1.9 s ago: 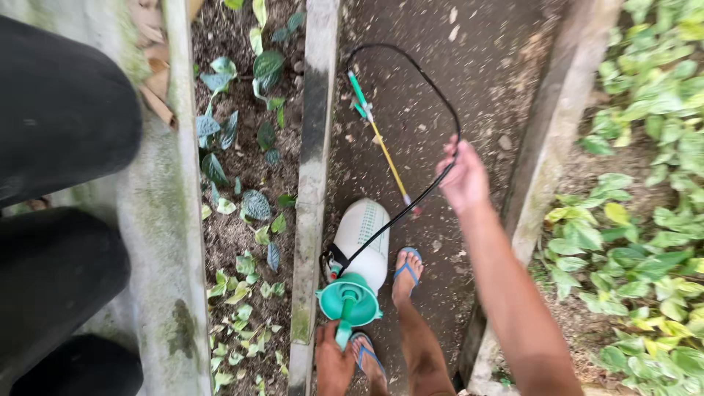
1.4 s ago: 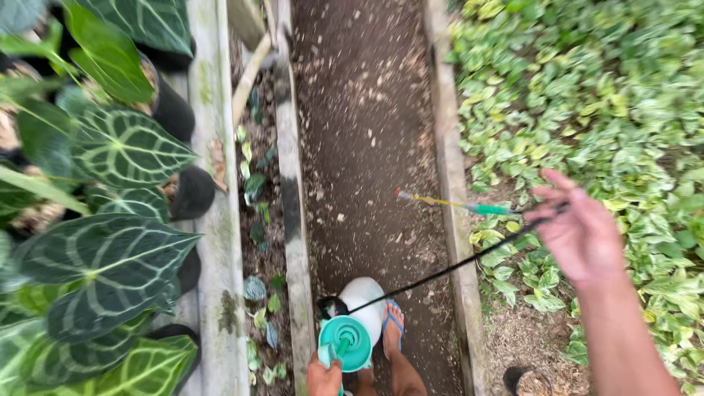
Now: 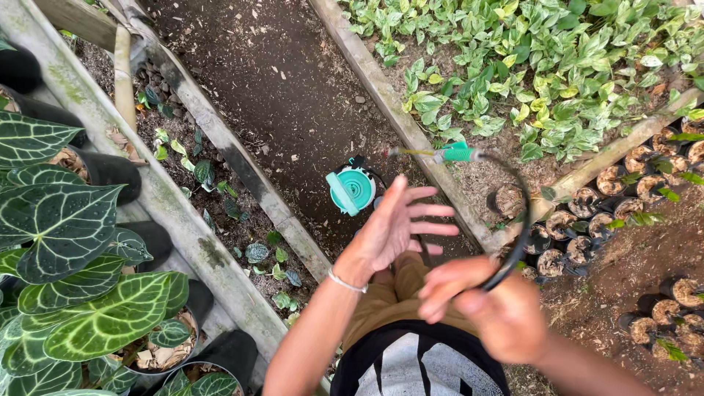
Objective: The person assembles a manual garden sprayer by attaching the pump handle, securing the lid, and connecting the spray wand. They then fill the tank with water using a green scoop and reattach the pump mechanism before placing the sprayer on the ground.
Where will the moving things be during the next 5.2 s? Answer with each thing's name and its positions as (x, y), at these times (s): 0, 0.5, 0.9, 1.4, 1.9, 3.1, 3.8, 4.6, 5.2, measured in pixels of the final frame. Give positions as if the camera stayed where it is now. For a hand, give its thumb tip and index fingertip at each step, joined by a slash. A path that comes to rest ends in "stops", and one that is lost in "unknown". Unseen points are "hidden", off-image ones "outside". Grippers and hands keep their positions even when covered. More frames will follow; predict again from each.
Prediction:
white sprayer tank: (356, 187) (356, 187) (356, 187) (357, 172) (374, 173) outside outside outside outside
yellow spray wand with hose: (427, 153) (429, 197) (472, 224) (459, 179) (433, 181) outside outside outside outside
green pump lid with handle: (351, 190) (351, 190) (351, 190) (353, 180) (399, 177) outside outside outside outside
left hand: (401, 182)/(433, 193) (426, 313)/(423, 308) (323, 259)/(334, 266) (352, 194)/(347, 190) (394, 199)/(377, 190) outside outside outside outside
right hand: (462, 297)/(437, 279) (442, 200)/(406, 202) (495, 192)/(485, 199) (445, 170)/(440, 180) (411, 181)/(409, 181) outside outside outside outside

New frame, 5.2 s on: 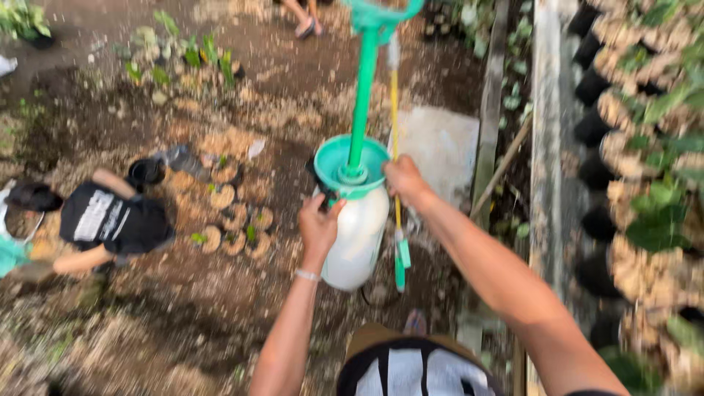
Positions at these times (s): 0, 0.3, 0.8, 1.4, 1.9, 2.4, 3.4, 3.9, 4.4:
white sprayer tank: (354, 236) (383, 157) (389, 44) outside outside outside outside outside outside
yellow spray wand with hose: (396, 165) (398, 92) outside outside outside outside outside outside outside
green pump lid with handle: (353, 163) (361, 99) outside outside outside outside outside outside outside
left hand: (343, 200)/(332, 195) (359, 132)/(353, 131) (363, 29)/(350, 13) outside outside outside outside outside outside
right hand: (381, 164)/(381, 176) (386, 94)/(386, 103) (404, 2)/(402, 12) outside outside outside outside outside outside

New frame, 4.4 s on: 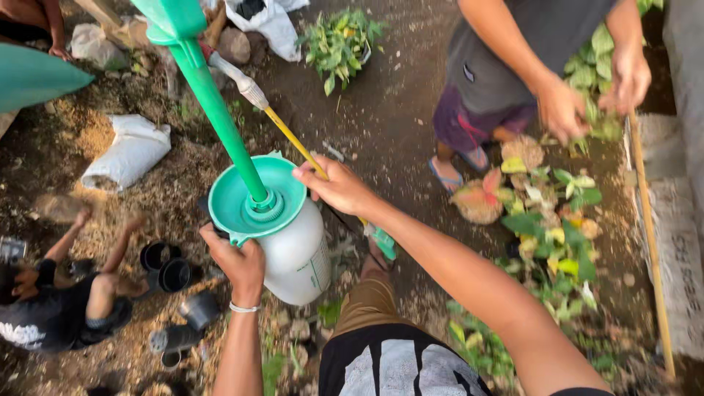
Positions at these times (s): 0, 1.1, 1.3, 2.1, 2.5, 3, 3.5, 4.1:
white sprayer tank: (293, 255) outside outside outside outside outside outside outside
yellow spray wand with hose: (317, 168) outside outside outside outside outside outside outside
green pump lid with handle: (257, 196) outside outside outside outside outside outside outside
left hand: (242, 236)/(222, 221) outside outside outside outside outside outside outside
right hand: (297, 175)/(305, 174) outside outside outside outside outside outside outside

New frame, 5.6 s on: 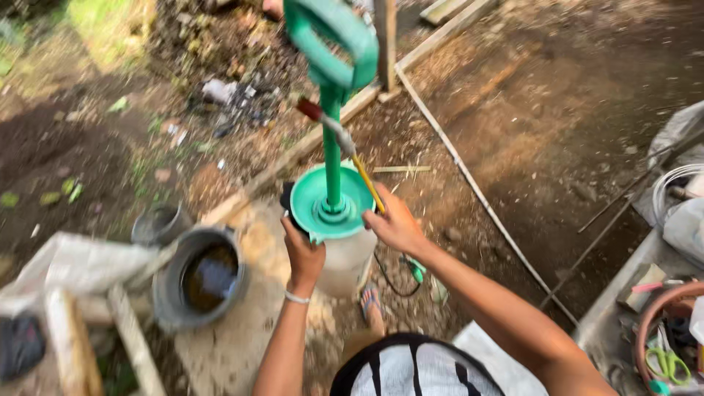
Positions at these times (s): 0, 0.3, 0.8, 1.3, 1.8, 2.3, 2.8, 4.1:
white sprayer tank: (344, 262) (374, 171) (466, 59) outside outside outside outside outside
yellow spray wand with hose: (370, 187) (409, 92) outside outside outside outside outside outside
green pump lid with handle: (332, 200) (378, 125) (472, 20) outside outside outside outside outside
left hand: (318, 227)/(300, 212) (362, 150)/(340, 123) (452, 42)/(441, 16) outside outside outside outside outside
right hand: (364, 216)/(363, 189) (400, 133)/(408, 105) (490, 21)/(507, 3) outside outside outside outside outside

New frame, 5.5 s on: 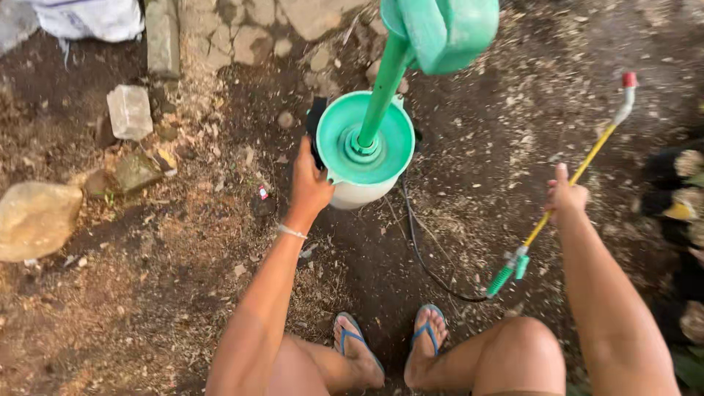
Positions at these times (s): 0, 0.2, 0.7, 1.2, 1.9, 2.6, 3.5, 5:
white sprayer tank: (359, 189) (358, 189) (383, 174) (398, 165) (424, 168) (395, 198) (397, 198) (393, 194)
yellow spray wand with hose: (567, 189) (548, 184) (585, 210) stops
green pump lid with handle: (365, 137) (361, 150) (385, 122) (401, 112) (431, 110) (374, 155) (389, 148) (390, 137)
left hand: (342, 169)/(313, 138) (342, 173)/(317, 143) (348, 160)/(334, 142) (376, 138)/(364, 119) (410, 137)/(393, 115) (375, 174)/(368, 156) (371, 162)/(365, 147) (372, 153)/(361, 130)
right hand: (558, 155)/(550, 179) (534, 152)/(554, 170) (403, 95)/(399, 88) (421, 90)/(415, 81) (452, 74)/(440, 86) (408, 155)/(403, 142) (421, 143)/(404, 126) (419, 158)/(421, 158)

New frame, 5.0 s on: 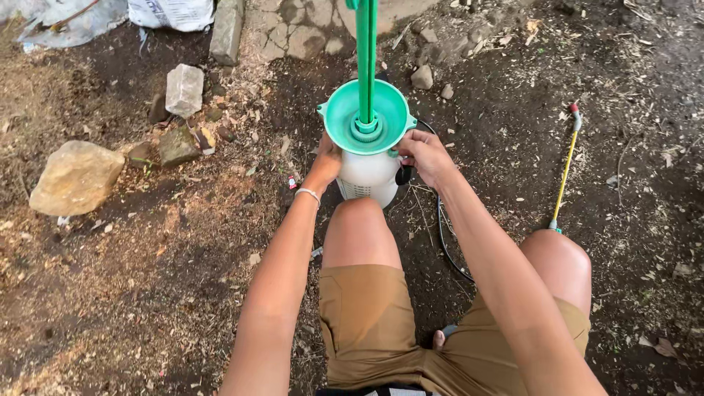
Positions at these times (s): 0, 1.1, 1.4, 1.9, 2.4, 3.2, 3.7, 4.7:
white sprayer tank: (368, 176) (364, 173) (365, 171) (382, 164) (383, 173) (385, 175) (389, 175) (389, 171)
green pump lid with handle: (366, 116) (360, 120) (359, 119) (377, 113) (381, 116) (397, 111) (408, 86) (406, 89)
left hand: (345, 127)/(339, 106) (335, 121)/(335, 97) (333, 121)/(333, 97) (396, 174)/(343, 124) (404, 173)/(344, 118) (405, 168)/(361, 123) (400, 135)/(385, 93) (393, 132)/(387, 103)
right hand: (397, 141)/(400, 142) (394, 124)/(394, 96) (385, 111)/(386, 102) (402, 94)/(405, 90) (414, 109)/(417, 103) (421, 129)/(416, 111) (420, 100)/(419, 104) (412, 107)/(439, 112)

